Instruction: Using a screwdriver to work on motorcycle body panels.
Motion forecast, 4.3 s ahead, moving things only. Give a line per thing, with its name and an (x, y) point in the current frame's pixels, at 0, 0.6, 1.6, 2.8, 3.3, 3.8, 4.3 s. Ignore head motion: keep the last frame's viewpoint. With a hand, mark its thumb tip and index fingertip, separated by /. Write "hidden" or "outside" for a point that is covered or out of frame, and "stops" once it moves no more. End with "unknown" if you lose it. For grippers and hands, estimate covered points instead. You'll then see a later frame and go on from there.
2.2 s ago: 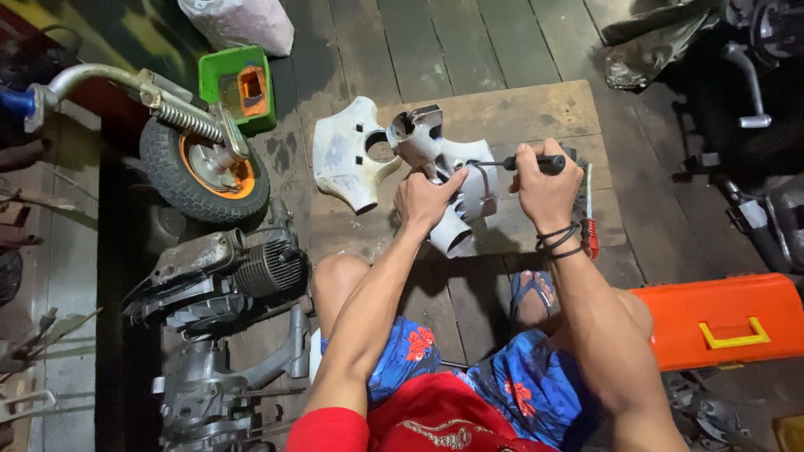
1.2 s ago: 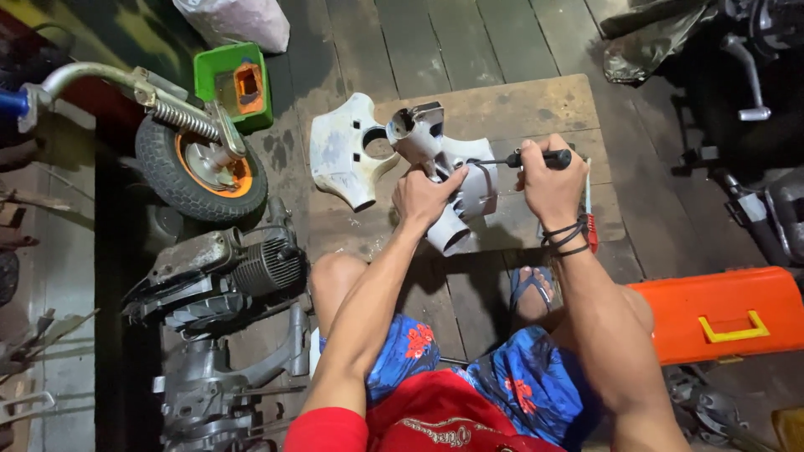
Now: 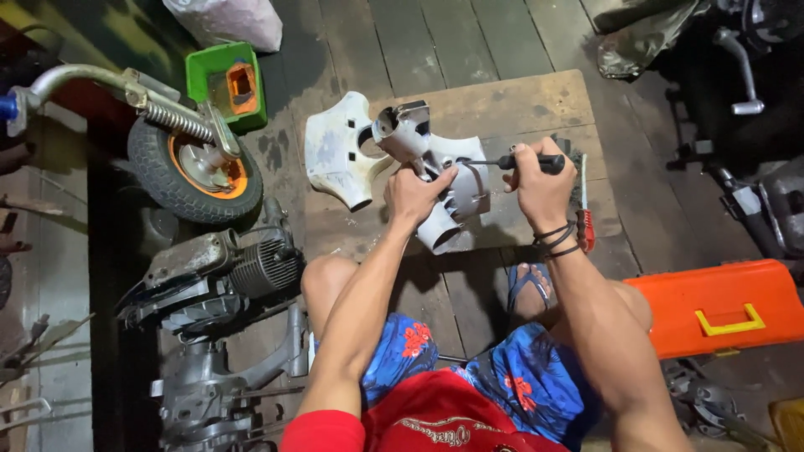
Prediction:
black-handled screwdriver: (513, 162) (516, 160) (491, 181) (472, 168) (483, 161) stops
white scooter handlebar housing with tubular ends: (435, 171) (436, 172) (437, 171) (441, 172) (448, 168) stops
left hand: (451, 174)/(422, 181) (454, 175)/(427, 183) (454, 170)/(426, 175) (460, 159)/(445, 169) (468, 156)/(450, 165) (464, 154)/(453, 159) (473, 151)/(449, 171)
right hand: (521, 148)/(514, 162) (526, 145)/(517, 160) (489, 190)/(487, 177) (496, 191)/(473, 166) (506, 186)/(492, 165) stops

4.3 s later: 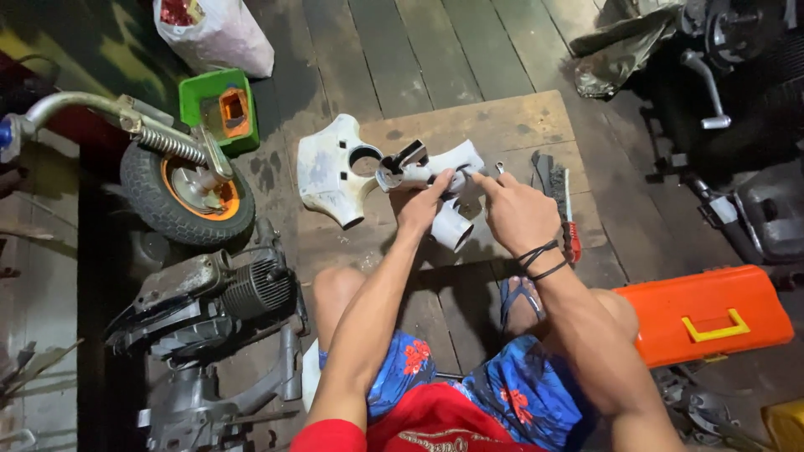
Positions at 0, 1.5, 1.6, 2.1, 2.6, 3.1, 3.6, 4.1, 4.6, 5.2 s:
black-handled screwdriver: (469, 173) (462, 166) (461, 163) (469, 166) (467, 166) (471, 164) (463, 167) (466, 162) (501, 172) (494, 171)
left hand: (461, 167)/(439, 186) (435, 172)/(425, 196) (435, 170)/(419, 195) (445, 171)/(426, 191) (466, 169)/(449, 179) (453, 173)/(442, 175) (458, 169)/(441, 184) (431, 172)/(425, 174) (432, 163)/(425, 170) (432, 169)/(422, 165)
right hand: (494, 198)/(478, 181) (483, 188)/(471, 173) (485, 188)/(475, 171) (490, 190)/(486, 174) (482, 186)/(481, 174) (489, 184)/(489, 180) (478, 188)/(473, 173) (480, 177)/(478, 171) (506, 178)/(501, 171) (494, 178)/(482, 154)

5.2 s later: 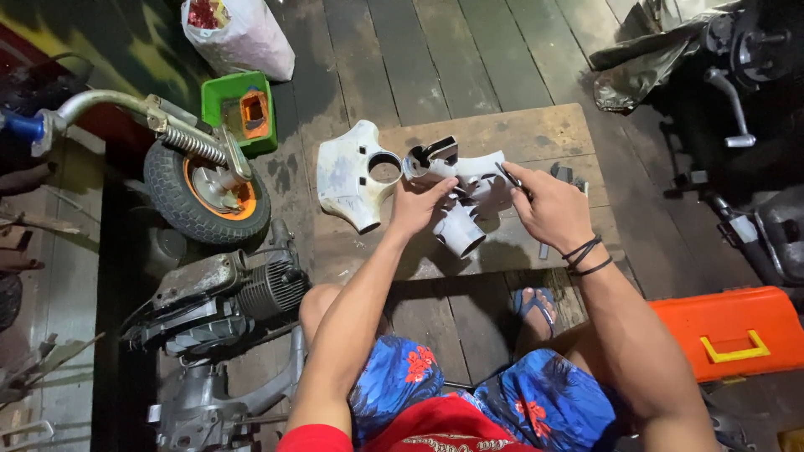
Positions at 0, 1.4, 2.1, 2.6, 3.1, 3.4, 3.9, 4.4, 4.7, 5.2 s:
black-handled screwdriver: (518, 183) hidden (433, 160) (442, 153) (447, 157) (441, 150) (441, 151) (431, 151) (427, 151) (434, 162)
left hand: (455, 179)/(445, 175) (461, 183)/(447, 171) (452, 175)/(436, 160) stops
right hand: (517, 190)/(506, 166) (477, 171)/(487, 174) (465, 162)/(472, 166) (470, 158)/(473, 160) (468, 165)/(470, 163) (465, 160)/(470, 162) (465, 159)/(469, 158) (455, 157)/(460, 159) (454, 158)/(460, 155) (461, 158)/(463, 157)

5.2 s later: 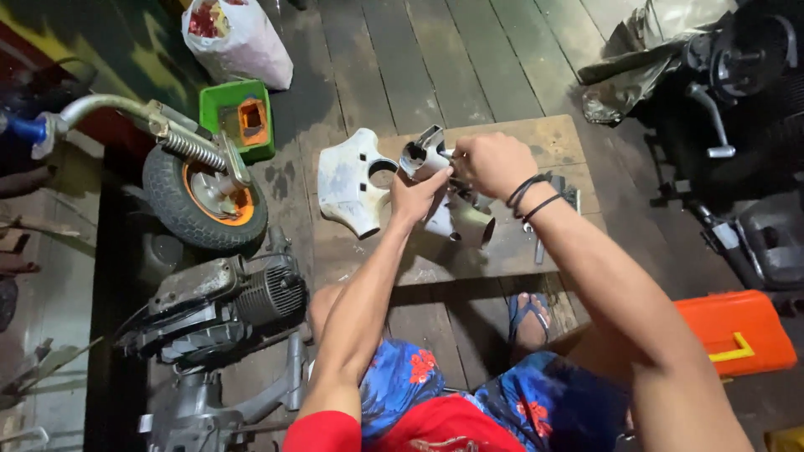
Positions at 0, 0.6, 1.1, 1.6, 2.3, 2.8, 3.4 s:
black-handled screwdriver: (451, 157) (582, 178) (564, 181) (579, 172) stops
white scooter handlebar housing with tubular ends: (448, 185) (495, 193) (502, 182) (489, 175) (462, 149) (431, 198) (431, 220)
left hand: (452, 176)/(437, 161) (505, 174)/(475, 148) (508, 168)/(479, 136) (490, 161)/(465, 148) (479, 141)/(436, 147) (435, 148)/(411, 164) (442, 177)/(421, 186)
right hand: (462, 161)/(464, 161) (551, 197)/(559, 194) (532, 222)/(539, 221) (601, 208)/(603, 205) (623, 191)/(624, 188) (558, 197)/(558, 192) (532, 208)/(529, 204)

